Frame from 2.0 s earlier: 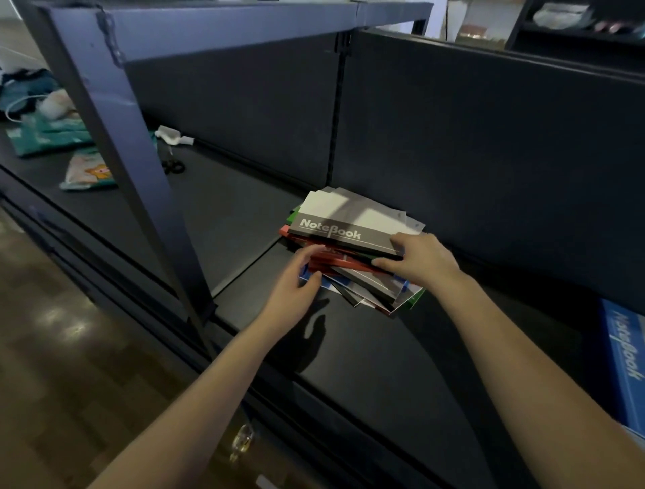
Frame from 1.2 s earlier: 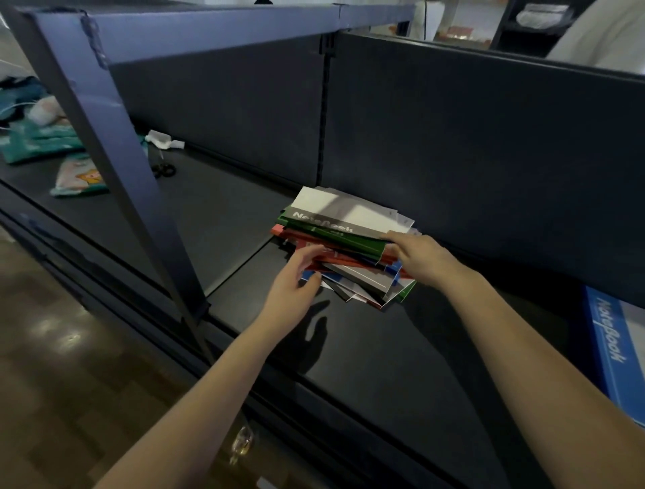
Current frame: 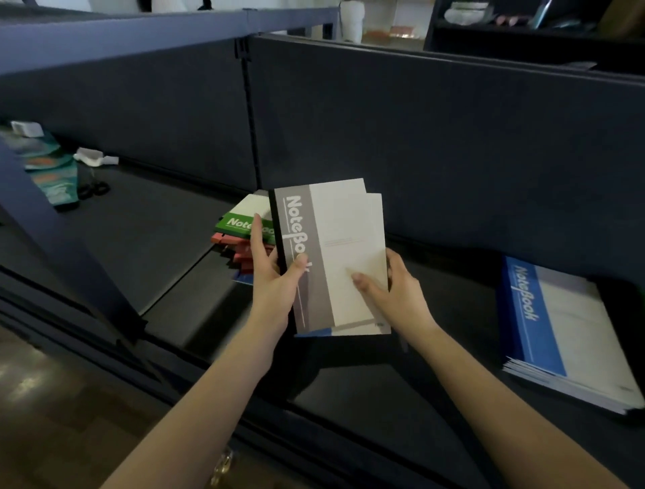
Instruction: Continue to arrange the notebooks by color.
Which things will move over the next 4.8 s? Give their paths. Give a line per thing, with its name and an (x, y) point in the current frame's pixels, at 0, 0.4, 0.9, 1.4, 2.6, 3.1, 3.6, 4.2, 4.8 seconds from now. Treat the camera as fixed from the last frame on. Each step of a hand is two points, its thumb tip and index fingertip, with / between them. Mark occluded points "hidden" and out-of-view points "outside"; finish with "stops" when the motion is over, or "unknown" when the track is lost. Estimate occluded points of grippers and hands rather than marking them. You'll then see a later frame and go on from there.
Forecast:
gray and white notebook: (324, 254) (411, 252) (560, 286) outside outside outside stops
blue and white notebook: (348, 330) (440, 340) (634, 410) outside outside outside (596, 329) (583, 325) (578, 326)
left hand: (303, 258)/(259, 216) (392, 259)/(367, 222) (584, 309)/(555, 260) outside outside (639, 299)/outside (566, 346)/(533, 293) (569, 382)/(540, 306) (486, 321)/(456, 259)
right hand: (352, 271)/(372, 244) (456, 273)/(474, 259) outside outside outside outside (595, 343)/(630, 295) (585, 336)/(590, 309) (502, 292)/(511, 259)

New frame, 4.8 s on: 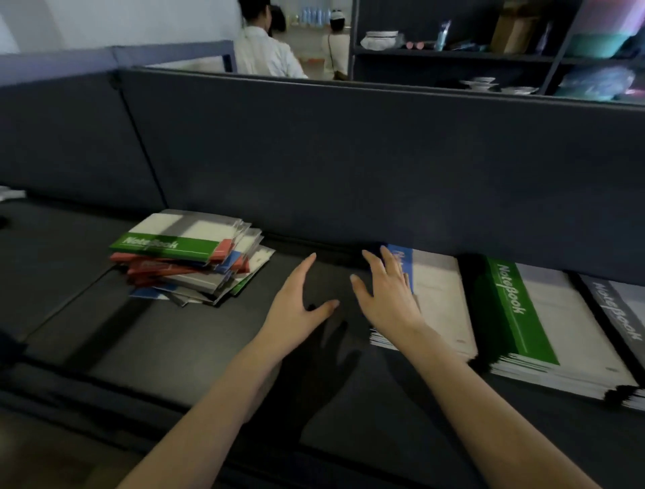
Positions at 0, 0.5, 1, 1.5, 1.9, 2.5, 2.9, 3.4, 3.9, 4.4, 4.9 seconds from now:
green and white notebook: (179, 236) (179, 236) (178, 235) (180, 228) (191, 232) (216, 265) (331, 270) (556, 305) (633, 328) (600, 330) outside
red and white notebook: (222, 251) (222, 251) (184, 246) (144, 240) (152, 227) (158, 243) (279, 236) (459, 249) (495, 302) (463, 302) (500, 320)
left hand: (340, 300)/(316, 250) (203, 296)/(182, 260) (144, 303)/(124, 272) (147, 303)/(129, 276) (137, 299)/(109, 275) (207, 282)/(178, 243) (299, 273)/(287, 230) (460, 285)/(450, 244) (456, 276)/(448, 245) (413, 286)/(404, 260) (444, 296)/(436, 270)
right hand: (355, 274)/(367, 245) (215, 261)/(230, 232) (195, 257)/(211, 243) (197, 247)/(205, 237) (210, 263)/(206, 249) (225, 333)/(226, 293) (348, 286)/(386, 252) (533, 325)/(559, 309) (613, 331)/(641, 299) (568, 331)/(575, 305) (566, 325)/(566, 308)

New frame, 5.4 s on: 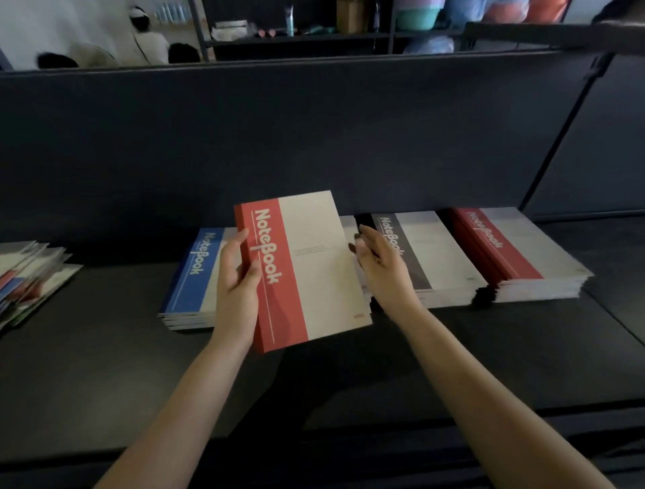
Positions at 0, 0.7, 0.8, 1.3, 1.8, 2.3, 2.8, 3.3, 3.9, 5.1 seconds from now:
red and white notebook: (304, 269) (524, 243) (540, 242) (503, 243) (499, 241) (499, 242) (511, 243) hidden hidden hidden
gray and white notebook: (14, 255) (14, 255) (14, 255) (14, 255) (14, 255) (14, 255) (14, 255) (14, 255) (14, 255) (31, 263)
left hand: (257, 254)/(249, 229) (465, 244)/(459, 220) (467, 261)/(459, 241) (476, 267)/(466, 244) (476, 266)/(465, 245) (474, 263)/(460, 240) (373, 227)/(381, 212) (147, 267)/(158, 254) outside outside
right hand: (357, 240)/(361, 223) (535, 261)/(558, 237) (558, 257)/(577, 234) (541, 244)/(537, 242) (538, 241)/(533, 239) (540, 244)/(534, 240) (412, 211)/(410, 203) (175, 231)/(171, 217) outside outside

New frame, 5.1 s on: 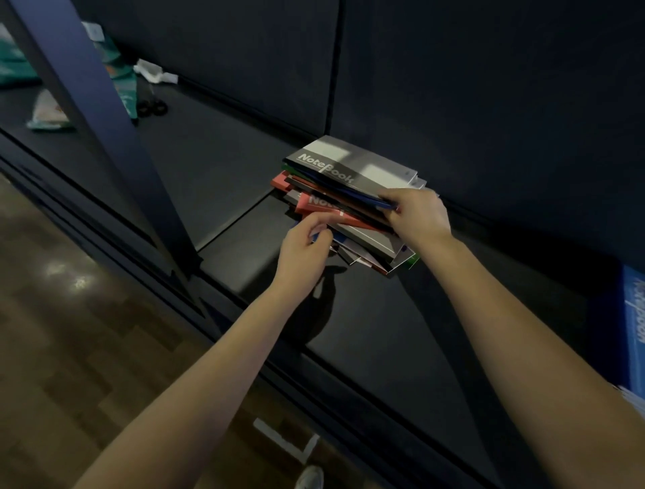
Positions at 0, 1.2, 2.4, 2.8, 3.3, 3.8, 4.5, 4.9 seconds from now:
gray and white notebook: (351, 169) (353, 167) (363, 188) (359, 229) (363, 233) (321, 245) stops
blue and white notebook: (353, 196) (365, 208) (355, 229) (339, 305) (371, 305) (336, 316) stops
green and white notebook: hidden hidden (386, 158) (386, 158) (386, 158) (386, 158) (378, 172) (375, 170)
left hand: (327, 228)/(346, 214) (330, 229)/(347, 221) (330, 215)/(313, 187) (328, 227)/(309, 181) (331, 230)/(304, 181) (286, 241)/(265, 198) (286, 246)/(265, 208) (282, 253)/(262, 208)
right hand: (388, 205)/(375, 193) (378, 230)/(389, 189) (382, 233)/(378, 230) (356, 292)/(348, 282) (425, 218)/(426, 198) (383, 206)/(390, 196) (392, 205)/(395, 200) (384, 215)/(394, 206)

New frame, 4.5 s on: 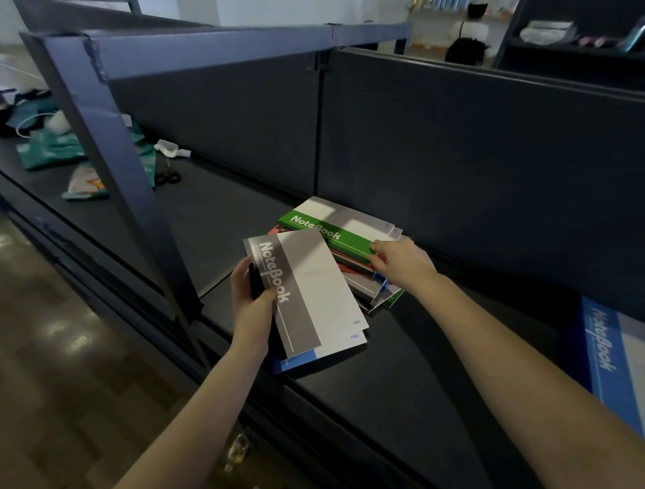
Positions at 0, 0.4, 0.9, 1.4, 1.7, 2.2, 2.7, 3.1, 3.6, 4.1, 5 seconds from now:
gray and white notebook: (305, 292) (304, 291) (312, 289) (342, 283) (406, 302) (519, 245) (607, 249) outside outside outside outside
blue and white notebook: (321, 352) (318, 350) (321, 353) (342, 355) (386, 367) (519, 396) (609, 425) outside outside outside outside
green and white notebook: (341, 227) (338, 226) (338, 221) (389, 243) (488, 264) outside outside outside outside outside outside
left hand: (276, 290)/(259, 258) (273, 296)/(256, 258) (277, 291)/(266, 256) (307, 282)/(296, 254) (369, 278)/(359, 253) (539, 295)/(520, 261) (620, 309)/(616, 256) outside outside outside outside
right hand: (370, 252)/(374, 247) (364, 261)/(373, 252) (385, 261)/(386, 248) (402, 275)/(402, 292) (484, 295)/(474, 301) (585, 383)/(570, 375) outside outside outside outside outside

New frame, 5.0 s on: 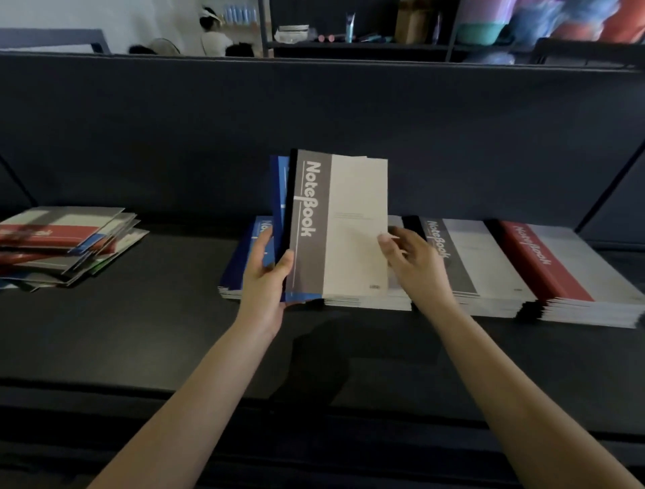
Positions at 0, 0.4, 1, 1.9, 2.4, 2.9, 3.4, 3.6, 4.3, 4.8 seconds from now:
gray and white notebook: (338, 225) (439, 231) (470, 254) (474, 257) (474, 257) (474, 257) (474, 257) (474, 257) hidden hidden
blue and white notebook: (281, 212) (383, 227) (380, 237) (274, 240) (268, 247) (263, 242) (269, 242) (264, 241) (250, 250) hidden
left hand: (287, 253)/(272, 225) (376, 247)/(359, 223) (342, 245)/(331, 228) (240, 244)/(231, 227) (243, 254)/(234, 230) (251, 257)/(241, 234) (257, 256)/(246, 231) (252, 258)/(241, 230) (38, 289)/(37, 259) outside
right hand: (378, 236)/(383, 227) (449, 262)/(483, 231) (496, 266)/(512, 230) (341, 261)/(335, 246) (268, 267)/(285, 241) (269, 268)/(289, 244) (274, 267)/(292, 246) (270, 264)/(290, 244) (93, 257)/(97, 231) (39, 251)/(60, 231)

